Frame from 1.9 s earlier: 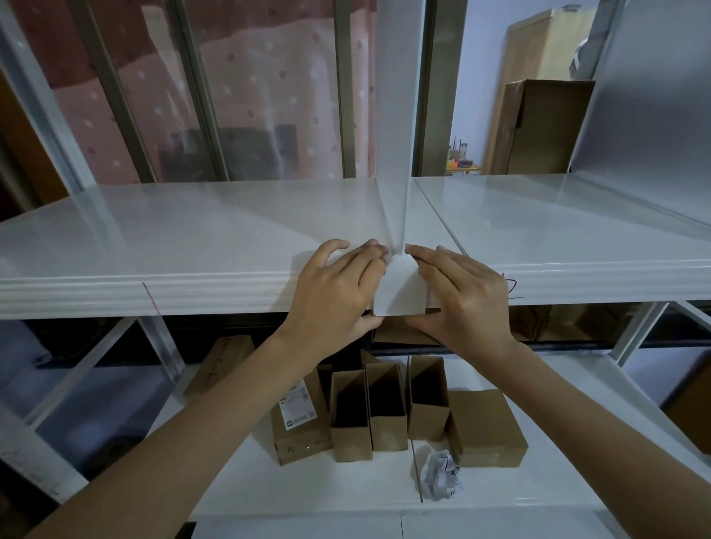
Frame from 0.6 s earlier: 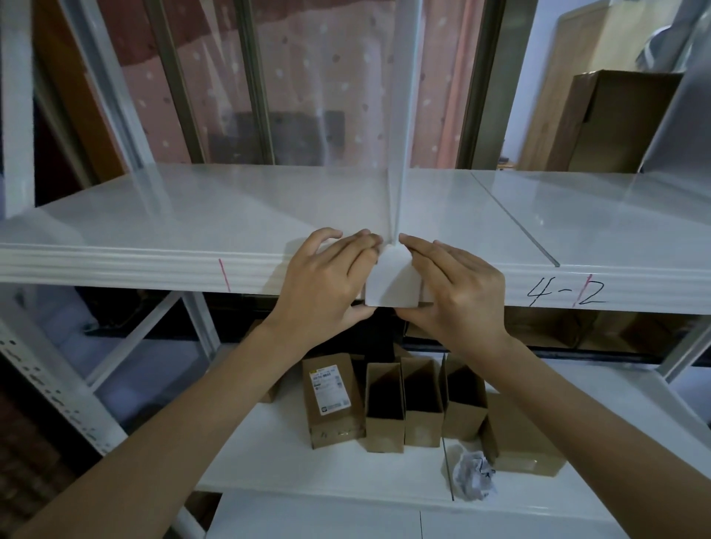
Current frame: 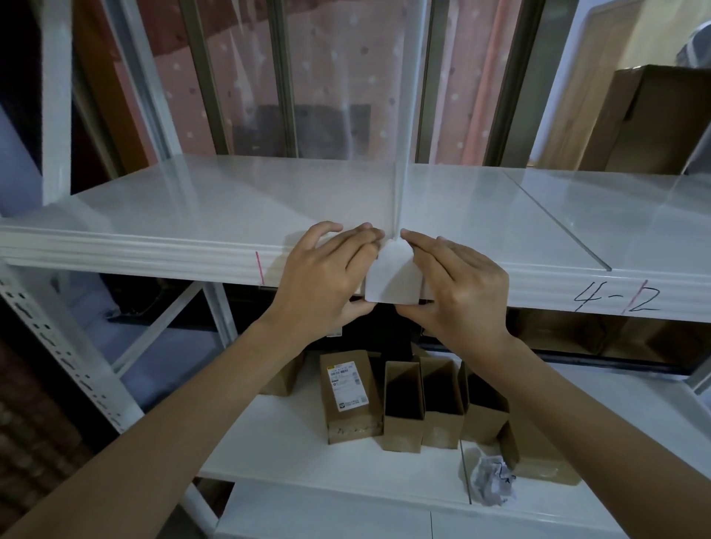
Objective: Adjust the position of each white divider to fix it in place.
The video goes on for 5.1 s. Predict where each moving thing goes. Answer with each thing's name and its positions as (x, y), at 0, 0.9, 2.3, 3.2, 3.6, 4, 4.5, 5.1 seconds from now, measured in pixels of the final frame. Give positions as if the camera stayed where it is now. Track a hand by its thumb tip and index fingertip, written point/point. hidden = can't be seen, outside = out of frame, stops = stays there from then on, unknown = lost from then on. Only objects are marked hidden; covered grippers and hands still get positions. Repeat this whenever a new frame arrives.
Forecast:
white translucent shelf divider: (409, 113) (393, 114) (342, 114) (332, 114) (331, 111) (326, 110) (314, 88) (263, 103)
left hand: (372, 284)/(368, 247) (352, 281)/(346, 246) (295, 287)/(287, 247) (278, 294)/(279, 235) (275, 297)/(278, 236) (272, 298)/(276, 234) (284, 293)/(283, 232) (536, 191)/(514, 189)
right hand: (395, 278)/(413, 244) (371, 275)/(390, 243) (315, 277)/(326, 240) (303, 273)/(311, 238) (303, 272)/(310, 239) (302, 267)/(307, 242) (316, 307)/(316, 252) (597, 220)/(577, 200)

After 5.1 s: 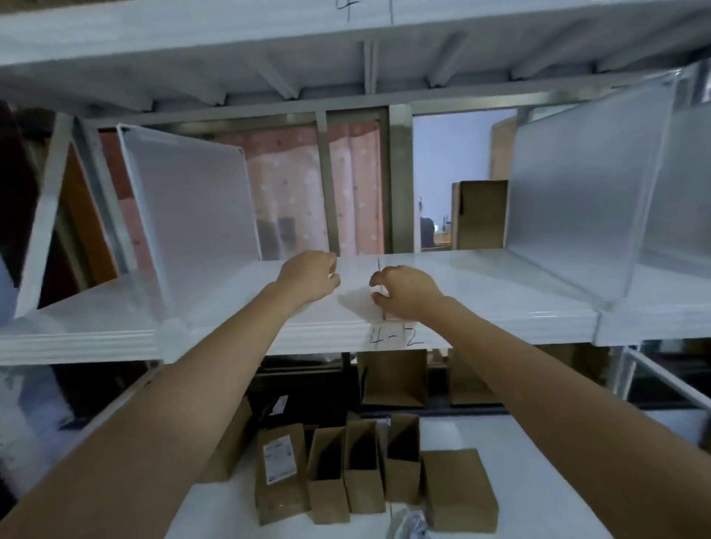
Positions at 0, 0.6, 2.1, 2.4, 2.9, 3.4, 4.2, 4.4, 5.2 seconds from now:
white translucent shelf divider: (578, 194) (578, 194) (579, 204) (579, 209) (579, 218) (573, 217) (554, 224) (549, 224) (538, 227)
left hand: (337, 275)/(329, 275) (467, 281)/(460, 277) (594, 338)/(580, 305) (594, 332)/(582, 303) (591, 327)/(578, 306) (574, 337)/(567, 307) (559, 332)/(551, 308) (555, 331)/(546, 309) (545, 330)/(534, 309)
right hand: (373, 289)/(370, 278) (523, 286)/(514, 282) (612, 325)/(616, 300) (610, 325)/(616, 299) (605, 326)/(617, 299) (604, 323)/(611, 299) (577, 326)/(589, 300) (574, 326)/(584, 300) (558, 329)/(571, 302)

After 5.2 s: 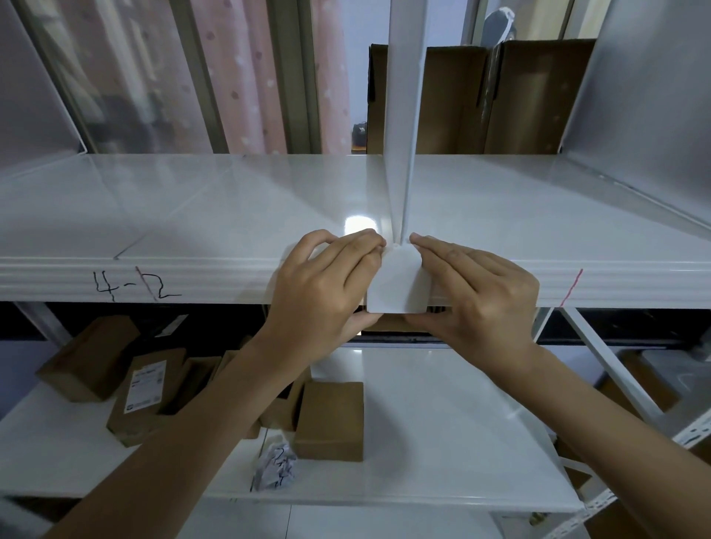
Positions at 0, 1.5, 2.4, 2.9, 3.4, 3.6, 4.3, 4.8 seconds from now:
white translucent shelf divider: (403, 113) (356, 123) (339, 129) (326, 129) (306, 129) (296, 131) (282, 129) (253, 130)
left hand: (381, 284)/(369, 252) (330, 275)/(313, 249) (315, 282)/(296, 248) (301, 282)/(284, 248) (276, 283)/(262, 247) (267, 283)/(251, 249) (248, 282)/(234, 252) (217, 284)/(202, 249)
right hand: (397, 284)/(423, 244) (342, 282)/(366, 242) (327, 279)/(350, 240) (305, 274)/(334, 241) (283, 274)/(309, 241) (270, 276)/(298, 241) (271, 280)/(283, 242) (229, 279)/(249, 241)

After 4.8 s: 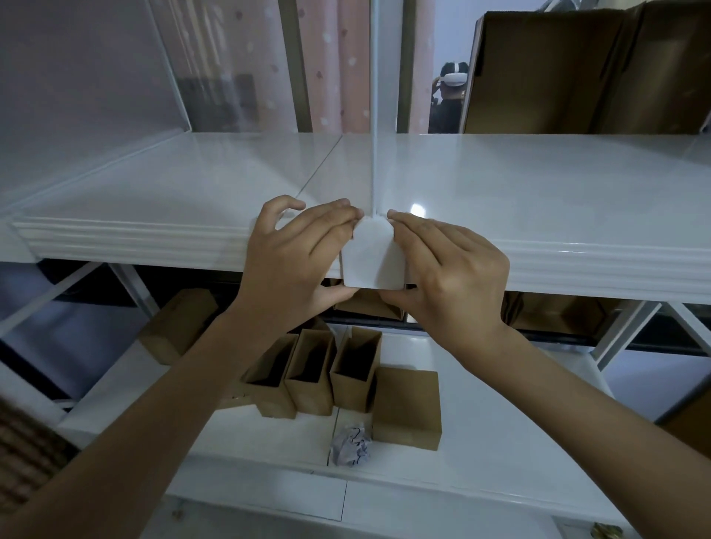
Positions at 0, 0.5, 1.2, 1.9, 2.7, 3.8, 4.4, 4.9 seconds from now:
white translucent shelf divider: (383, 104) (368, 101) (345, 97) (349, 88) (331, 70) stops
left hand: (358, 262)/(347, 226) (344, 260)/(331, 223) (318, 264)/(303, 224) (317, 268)/(299, 223) (334, 227)/(331, 246) outside outside outside
right hand: (377, 257)/(398, 219) (368, 258)/(380, 219) (343, 254)/(353, 221) (335, 261)/(347, 223) (457, 241)/(442, 205) outside outside outside

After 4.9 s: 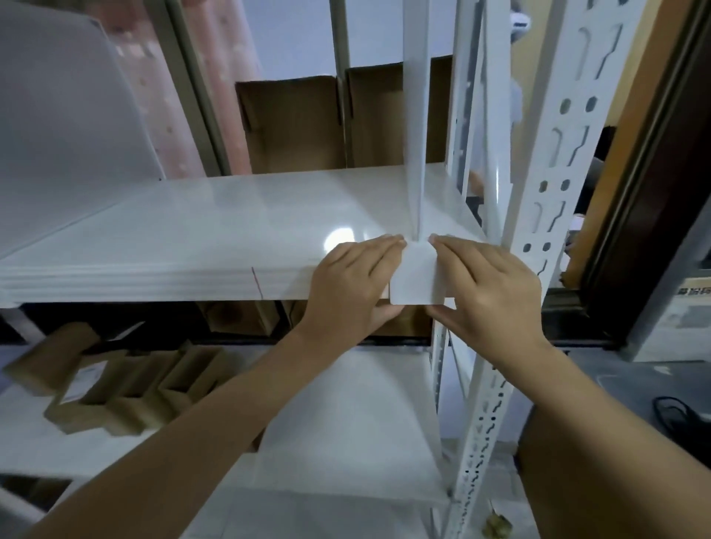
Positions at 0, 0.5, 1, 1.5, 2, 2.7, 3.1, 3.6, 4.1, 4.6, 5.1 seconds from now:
white translucent shelf divider: (416, 117) (404, 134) (384, 138) (378, 143) (346, 148) (286, 163) (255, 171) (249, 175) (241, 174) (226, 141) (210, 95)
left hand: (399, 288)/(394, 244) (401, 276)/(392, 246) (375, 276)/(374, 247) (373, 275)/(370, 248) (346, 270)/(346, 247) (298, 271)/(295, 248) (278, 271)/(273, 251) (274, 276)/(267, 250) (268, 277)/(265, 252) (277, 292)/(266, 254) (274, 309)/(265, 259)
right hand: (430, 275)/(442, 239) (415, 275)/(444, 242) (399, 275)/(426, 243) (397, 275)/(423, 244) (374, 276)/(395, 243) (322, 278)/(343, 247) (290, 281)/(318, 247) (284, 277)/(311, 247) (275, 277)/(309, 249) (274, 279)/(305, 246) (288, 294)/(304, 249)

